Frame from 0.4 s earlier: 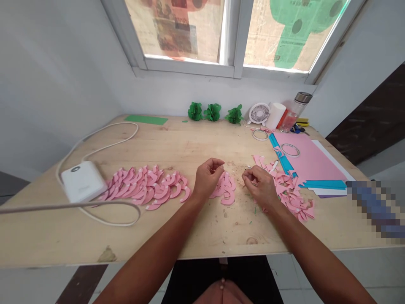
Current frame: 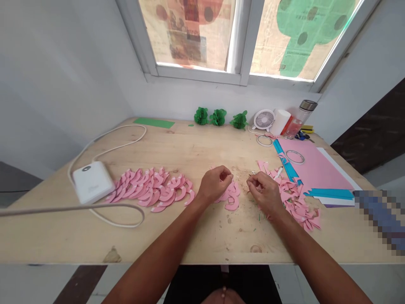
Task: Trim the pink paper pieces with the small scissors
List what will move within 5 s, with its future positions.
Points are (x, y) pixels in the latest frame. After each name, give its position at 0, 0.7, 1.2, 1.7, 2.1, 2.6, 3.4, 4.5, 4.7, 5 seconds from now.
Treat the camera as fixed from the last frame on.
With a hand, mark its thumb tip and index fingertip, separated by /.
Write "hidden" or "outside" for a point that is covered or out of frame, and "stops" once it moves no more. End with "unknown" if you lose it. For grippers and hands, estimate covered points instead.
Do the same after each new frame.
pink curved paper piece: hidden (224, 176) (225, 167) (228, 166) (236, 167) (241, 172) (235, 166) (233, 172) stops
left hand: (230, 178)/(231, 179) (221, 181)/(227, 179) (220, 170)/(222, 164) (221, 170)/(221, 163) (234, 174)/(230, 159) (235, 181)/(234, 166) (235, 173)/(235, 173) (233, 173)/(229, 173) stops
right hand: (251, 183)/(249, 187) (251, 183)/(249, 187) (252, 179)/(250, 174) (231, 178)/(240, 160) (237, 172)/(244, 160) (241, 174)/(245, 161) (237, 175)/(244, 162) (237, 176)/(236, 177) stops

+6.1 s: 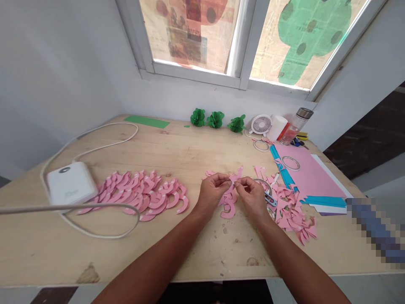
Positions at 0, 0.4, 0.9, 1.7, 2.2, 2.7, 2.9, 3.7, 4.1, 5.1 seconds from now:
pink curved paper piece: (233, 181) (233, 181) (232, 179) (233, 180) (234, 179) (233, 180) (234, 181) (214, 184) (203, 190) (153, 201)
left hand: (234, 184)/(231, 180) (234, 184)/(231, 181) (232, 183)/(227, 178) (233, 184)/(232, 178) (234, 183)/(232, 174) (231, 184)/(231, 175) (229, 183)/(232, 176) (214, 172)/(217, 171) (204, 179)/(205, 184) (155, 208)/(162, 200)
right hand: (236, 184)/(235, 187) (235, 184)/(234, 187) (237, 182)/(233, 185) (235, 184)/(236, 187) (234, 183)/(237, 187) (235, 181)/(237, 187) (236, 181)/(239, 187) (211, 192)/(216, 196) (197, 200)/(205, 207) (212, 187)/(211, 191)

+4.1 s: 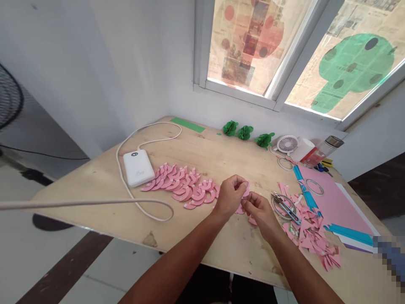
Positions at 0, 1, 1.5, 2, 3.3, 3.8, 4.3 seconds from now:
pink curved paper piece: (245, 193) (206, 193) hidden hidden hidden hidden hidden
small metal scissors: (289, 210) (289, 210) (289, 210) (283, 200) hidden hidden hidden
left hand: (247, 184)/(247, 188) (207, 198)/(212, 193) (246, 204)/(250, 204) (257, 195)/(260, 196) (248, 194)/(250, 195) stops
right hand: (241, 199)/(245, 207) (250, 192)/(247, 196) (296, 210)/(292, 209) (281, 202)/(281, 198) (257, 191)/(255, 191) (259, 193)/(256, 193) (269, 190)/(264, 192)

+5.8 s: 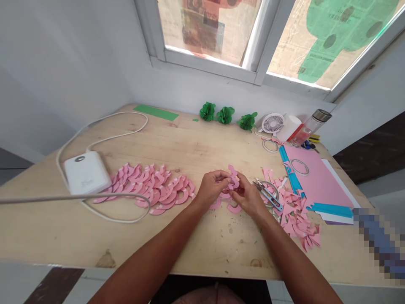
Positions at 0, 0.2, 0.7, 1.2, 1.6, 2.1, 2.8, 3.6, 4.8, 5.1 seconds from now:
pink curved paper piece: (233, 179) (234, 179) (236, 178) (233, 185) (237, 187) (233, 189) (236, 192) stops
left hand: (235, 181)/(234, 180) (235, 181)/(234, 180) (236, 181)/(235, 179) (233, 180)/(231, 182) (239, 185)/(237, 186) (236, 182)/(233, 183) (240, 186)/(235, 187) stops
right hand: (231, 193)/(232, 174) (233, 191)/(234, 173) (232, 191)/(234, 171) (241, 183)/(237, 176) (241, 182)/(240, 186) (258, 175)/(254, 177) (262, 179)/(260, 180) (261, 179)/(259, 181) (264, 172)/(263, 175) (254, 177)/(252, 177)

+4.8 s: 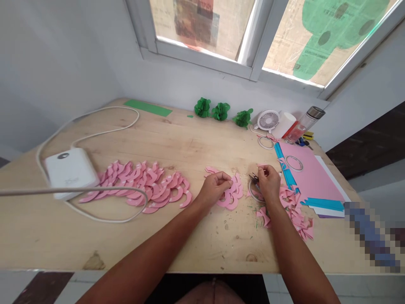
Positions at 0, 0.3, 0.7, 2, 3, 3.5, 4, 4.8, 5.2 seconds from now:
right hand: (260, 168)/(259, 171) (250, 173)/(248, 173) (239, 182)/(237, 185) (237, 184)/(237, 187) (238, 184)/(237, 188) (238, 185)/(236, 187) (237, 183)/(235, 187) (241, 180)/(238, 181) (237, 183)/(237, 185)

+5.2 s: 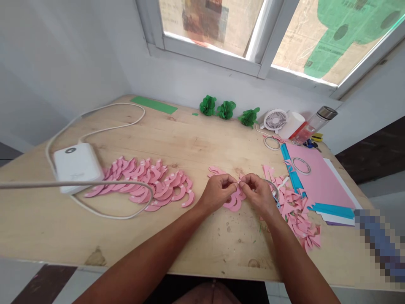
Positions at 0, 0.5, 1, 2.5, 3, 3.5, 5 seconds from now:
right hand: (242, 184)/(241, 187) (246, 181)/(244, 184) (244, 181)/(244, 185) (264, 180)/(260, 180) (258, 176)/(260, 179) (261, 175)/(260, 178) (263, 169)/(262, 172)

